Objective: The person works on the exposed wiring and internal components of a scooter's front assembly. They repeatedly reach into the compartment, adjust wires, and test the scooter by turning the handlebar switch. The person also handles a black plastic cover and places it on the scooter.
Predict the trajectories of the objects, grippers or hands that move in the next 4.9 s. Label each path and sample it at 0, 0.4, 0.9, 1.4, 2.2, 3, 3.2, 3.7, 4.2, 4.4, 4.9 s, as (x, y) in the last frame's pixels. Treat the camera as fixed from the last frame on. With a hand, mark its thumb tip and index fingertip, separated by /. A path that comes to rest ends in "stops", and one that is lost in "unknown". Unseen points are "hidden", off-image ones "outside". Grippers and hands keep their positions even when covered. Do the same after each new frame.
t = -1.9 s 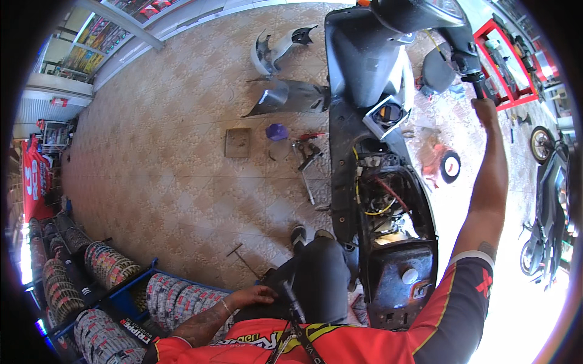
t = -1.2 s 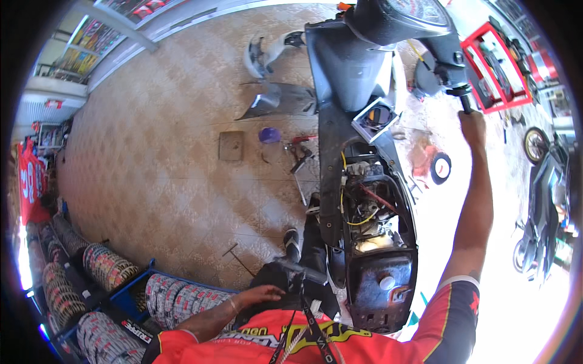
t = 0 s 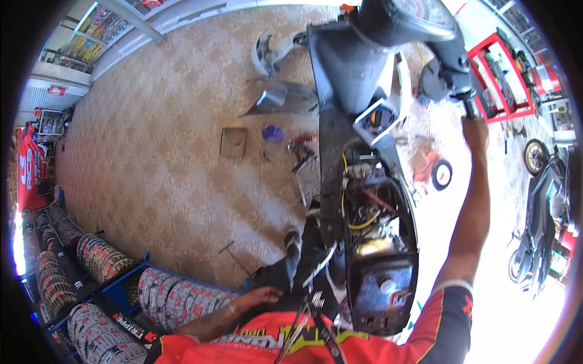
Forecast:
black scooter handlebar with speedometer: (410, 20) (409, 15) (402, 11) stops
left hand: (278, 304)/(283, 297) (268, 307)/(273, 302) (264, 295)/(269, 289) (255, 289)/(260, 281) (255, 280)/(259, 272) (280, 306)/(284, 299) (285, 316)/(293, 306) (313, 311)/(314, 307) (308, 309)/(309, 306) (310, 308)/(312, 305) (337, 322)/(336, 316)
right hand: (465, 119)/(470, 123) (461, 105)/(468, 110) (395, 271)/(413, 263) (387, 271)/(412, 267) (387, 268)/(409, 265) (383, 283)/(403, 274) (360, 325)/(369, 312) (318, 342)/(316, 342) (310, 339)/(296, 329) (323, 337)/(313, 334) (373, 339)/(369, 338)

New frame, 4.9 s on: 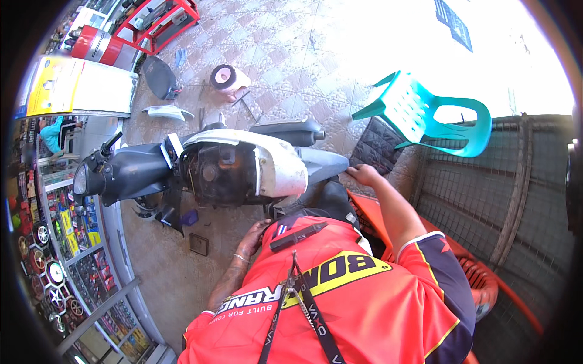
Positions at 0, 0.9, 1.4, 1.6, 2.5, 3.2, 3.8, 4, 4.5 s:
left hand: (268, 224)/(270, 221) (294, 210)/(300, 209) (303, 202)/(306, 198) (323, 183)/(316, 183) (339, 168)/(327, 169) (336, 167)/(324, 170) (330, 97)/(319, 111) (311, 85)/(304, 102) (271, 96)/(269, 112)
right hand: (350, 169)/(358, 171) (371, 170)/(380, 170) (406, 119)/(409, 124) (414, 103)/(416, 107) (388, 102)/(393, 105) (368, 83)/(372, 84) (315, 19)/(319, 20) (293, 28)/(294, 29) (288, 33)/(290, 32)

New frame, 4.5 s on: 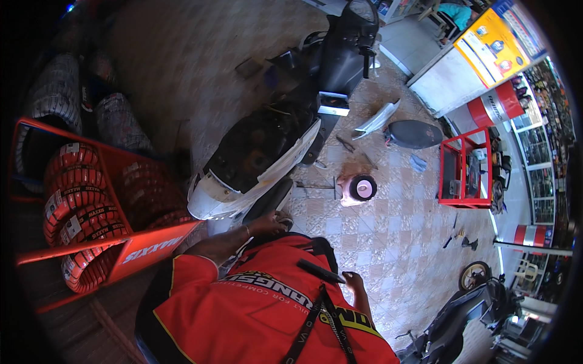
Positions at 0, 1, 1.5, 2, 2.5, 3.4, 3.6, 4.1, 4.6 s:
black scooter handlebar with speedometer: (357, 23) (366, 23) (385, 29) (391, 28) (390, 27) (391, 30) (390, 29) stops
left hand: (286, 228)/(281, 215) (276, 193)/(266, 204) (273, 186)/(253, 197) (270, 174)/(250, 185) (272, 172)/(252, 184) (273, 171)/(255, 184) (273, 171)/(256, 184) (273, 175)/(262, 185) (274, 175)/(261, 185)
right hand: (342, 273)/(344, 273) (359, 59)/(360, 64) (390, 73)/(390, 78) (416, 74)/(418, 80) (416, 75)/(409, 81) (412, 82)/(418, 93) (411, 84)/(424, 83) (337, 123)/(340, 119) (293, 136)/(295, 137)

